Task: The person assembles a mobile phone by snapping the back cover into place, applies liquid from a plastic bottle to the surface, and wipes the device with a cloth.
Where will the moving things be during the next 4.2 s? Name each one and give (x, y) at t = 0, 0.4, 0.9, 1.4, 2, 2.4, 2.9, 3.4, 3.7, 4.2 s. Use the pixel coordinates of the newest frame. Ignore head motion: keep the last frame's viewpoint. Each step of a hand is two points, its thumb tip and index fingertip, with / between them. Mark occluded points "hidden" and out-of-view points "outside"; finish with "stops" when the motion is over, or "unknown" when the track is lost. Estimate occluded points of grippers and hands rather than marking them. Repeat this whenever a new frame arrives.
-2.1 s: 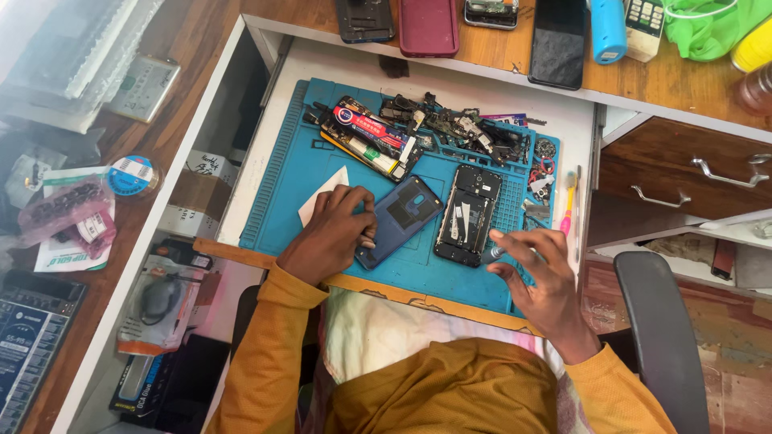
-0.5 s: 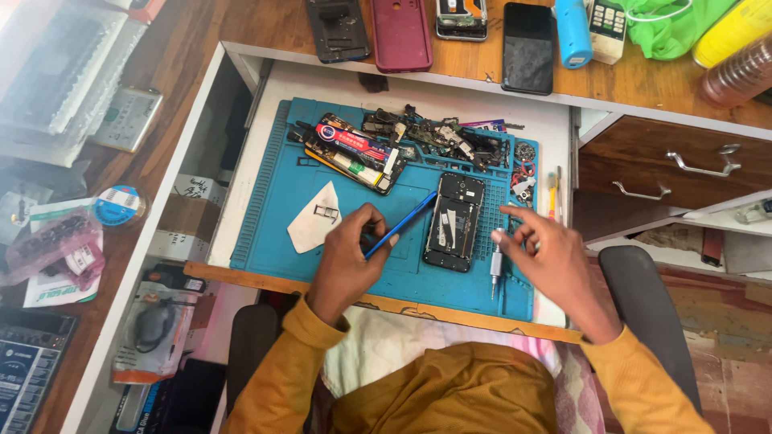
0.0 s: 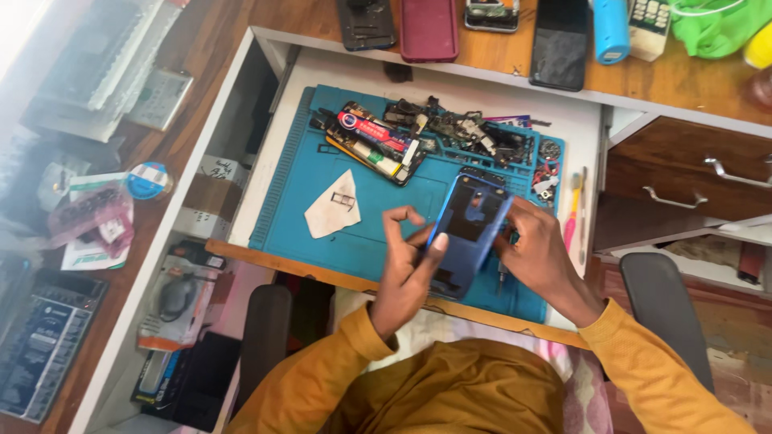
blue phone back cover: (466, 235) (461, 270) (424, 243) (441, 252) (463, 261) stops
left hand: (440, 240)/(423, 225) (402, 253)/(450, 214) (368, 240)/(403, 194) (433, 254)/(422, 202) (475, 284)/(454, 213) (477, 288)/(453, 214) (481, 287)/(456, 211) (479, 288)/(459, 215) (481, 289)/(459, 215) (479, 281)/(456, 212)
right hand: (487, 231)/(483, 204) (383, 232)/(369, 218) (360, 235)/(345, 195) (483, 234)/(473, 218) (472, 249)/(479, 214) (470, 248)/(465, 225) (470, 245)/(462, 232) (472, 245)/(467, 229) stops

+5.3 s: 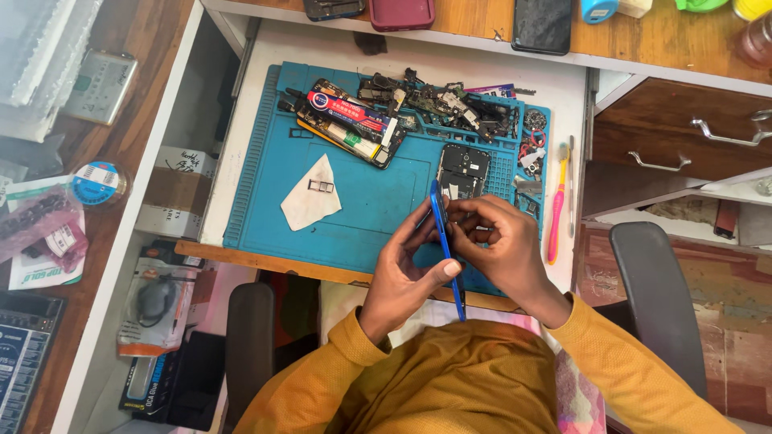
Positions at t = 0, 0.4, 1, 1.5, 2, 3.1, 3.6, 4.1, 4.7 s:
blue phone back cover: (446, 250) (433, 244) (394, 226) (399, 231) (405, 235) (393, 235) (384, 230) (409, 237) (422, 235)
black phone body: (461, 183) (461, 183) (439, 186) (405, 216) (396, 219) (386, 234) (373, 229) (399, 234) (418, 228)
left hand: (459, 267)/(435, 197) (436, 250)/(420, 197) (392, 230)/(379, 185) (401, 237)/(382, 185) (404, 238)/(387, 191) (387, 233)/(386, 191) (371, 222)/(337, 180) (362, 236)/(357, 221) (384, 231)/(383, 220)
right hand: (452, 230)/(449, 205) (469, 199)/(488, 176) (424, 196)/(466, 158) (416, 219)/(421, 180) (407, 218)/(411, 183) (396, 241)/(387, 199) (427, 264)/(420, 229) (469, 247)/(453, 229) (462, 238)/(454, 224)

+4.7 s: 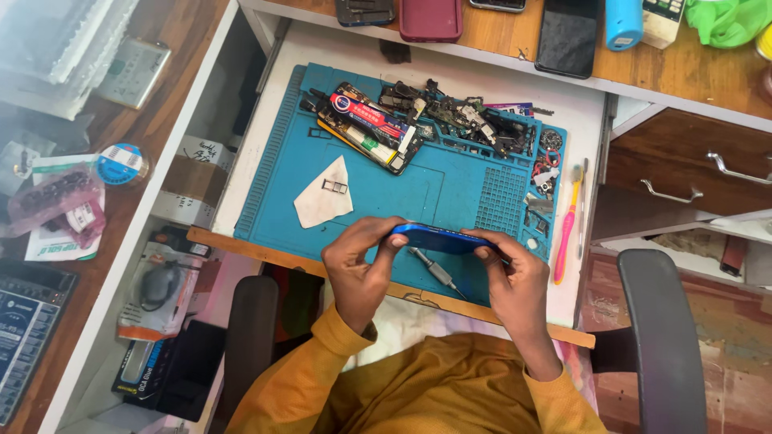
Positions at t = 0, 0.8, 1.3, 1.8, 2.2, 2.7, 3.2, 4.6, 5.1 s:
blue phone back cover: (439, 239) (411, 246) (407, 243) (421, 238) (414, 241) (416, 242) (406, 242) (416, 252) (411, 253)
black phone body: (442, 230) (413, 244) (407, 239) (423, 236) (414, 238) (416, 239) (407, 239) (416, 248) (411, 250)
left hand: (404, 232)/(403, 221) (400, 239)/(403, 238) (420, 241)/(408, 237) (415, 229)/(401, 234) (432, 243)/(401, 235) (433, 251)/(406, 230) (428, 246)/(405, 236) (435, 257)/(409, 244) (436, 255)/(410, 247)
right hand: (478, 245)/(470, 231) (435, 243)/(430, 231) (425, 248)/(425, 231) (447, 240)/(435, 223) (448, 239)/(434, 232) (444, 243)/(438, 230) (442, 244)/(438, 233) (440, 250)/(436, 236) (446, 245)/(440, 239)

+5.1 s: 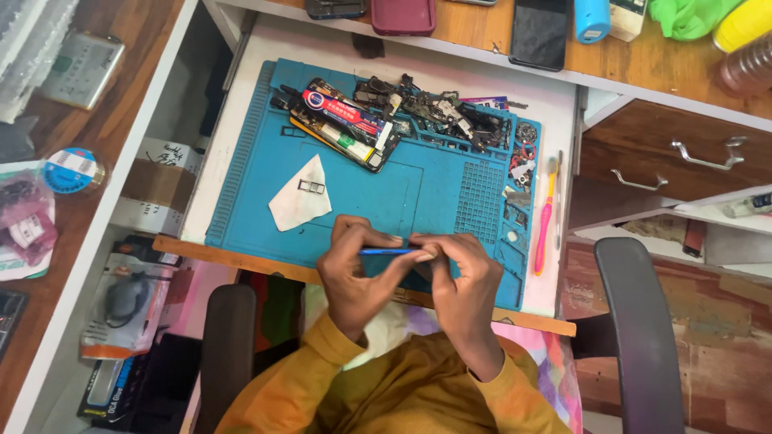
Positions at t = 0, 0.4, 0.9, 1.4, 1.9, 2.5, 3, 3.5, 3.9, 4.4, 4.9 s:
blue phone back cover: (392, 252) (418, 256) (424, 253) (432, 249) (453, 271) (468, 262) (463, 256) (482, 235) (471, 266) (485, 280) (482, 257)
black phone body: (392, 248) (406, 239) (460, 228) (432, 242) (453, 265) (468, 256) (463, 252) (478, 236) (473, 258) (485, 276) (482, 251)
left hand: (418, 253)/(391, 246) (425, 265)/(405, 253) (448, 293)/(436, 250) (404, 253)/(414, 227) (417, 274)/(444, 251) (451, 259)/(459, 236) (439, 256)/(452, 228) (471, 246)/(471, 199) (449, 253)/(460, 242) (456, 270)/(468, 258) (453, 253)/(467, 240)
right hand: (427, 242)/(421, 236) (460, 246)/(450, 215) (483, 241)/(491, 197) (453, 274)/(458, 245) (469, 263)/(471, 236) (486, 252)/(481, 230) (479, 246)/(495, 222) (481, 286)/(491, 193) (492, 267)/(482, 240) (501, 274)/(494, 267) (485, 255)/(480, 239)

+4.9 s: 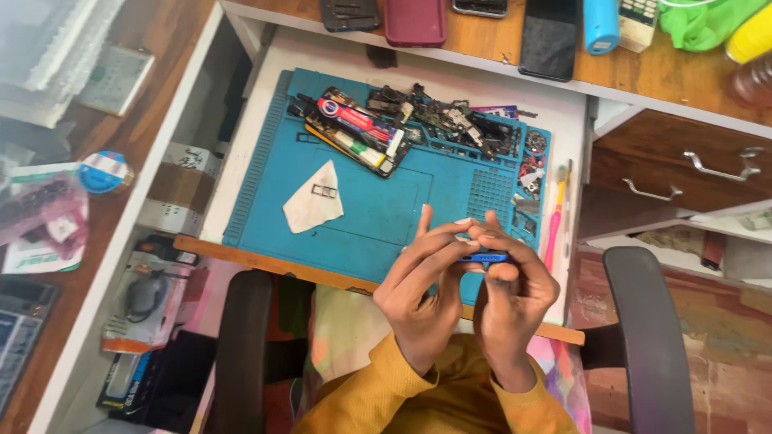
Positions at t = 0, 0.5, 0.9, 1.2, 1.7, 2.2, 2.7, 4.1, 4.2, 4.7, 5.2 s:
blue phone back cover: (482, 258) (469, 270) (465, 264) (435, 270) (414, 274) (407, 269) (404, 264) (436, 285) (432, 279) (464, 288) (459, 218)
black phone body: (482, 252) (469, 266) (465, 260) (437, 264) (413, 271) (407, 264) (406, 256) (431, 269) (431, 265) (452, 258) (482, 230)
left hand: (455, 254)/(467, 240) (499, 276)/(483, 243) (479, 268)/(470, 236) (435, 273)/(438, 245) (412, 274)/(421, 264) (421, 267)/(412, 255) (377, 261)/(375, 262) (429, 288)/(398, 287) (430, 283)/(399, 277) (479, 303)/(461, 277) (446, 277)/(440, 222)
right hand: (486, 256)/(482, 241) (496, 266)/(486, 268) (480, 265)/(474, 257) (450, 263)/(435, 247) (438, 266)/(429, 257) (425, 263)/(418, 247) (430, 264)/(435, 226) (500, 259)/(478, 262) (506, 257)/(478, 253) (509, 242)/(479, 195) (525, 213)/(517, 178)

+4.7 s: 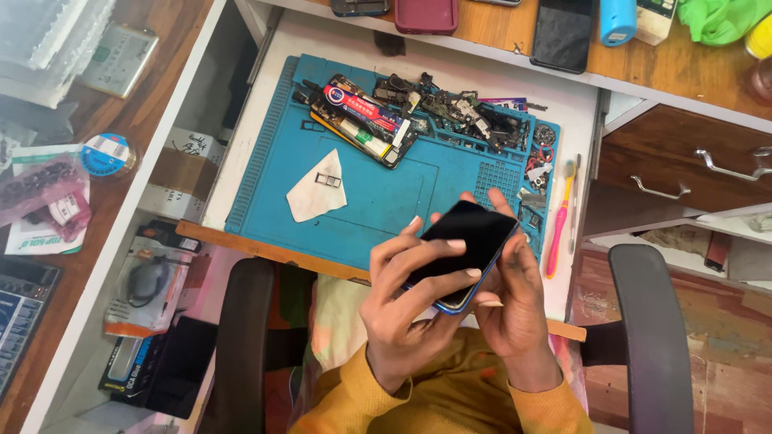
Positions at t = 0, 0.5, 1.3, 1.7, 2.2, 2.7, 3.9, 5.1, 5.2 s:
blue phone back cover: (473, 285) (469, 214) (502, 240) (530, 228) (512, 230) (500, 231) (468, 281) hidden hidden
black phone body: (462, 253) (492, 226) (516, 239) (534, 229) (523, 233) (512, 237) (484, 274) (487, 270) (490, 285)
left hand: (488, 300)/(472, 273) (456, 273)/(450, 217) (470, 318)/(476, 270) (478, 311)/(486, 267) (494, 294)/(485, 271) (477, 295)/(479, 280) (480, 248)/(479, 190) (449, 214)/(440, 186) (447, 229)/(446, 195)
right hand: (521, 239)/(490, 191) (537, 211)/(530, 174) (535, 210)/(563, 154) (568, 198)/(557, 178) (544, 205)/(566, 154) (520, 210)/(547, 151) (476, 250)/(508, 181) (486, 243)/(510, 172) (496, 251)/(499, 174)

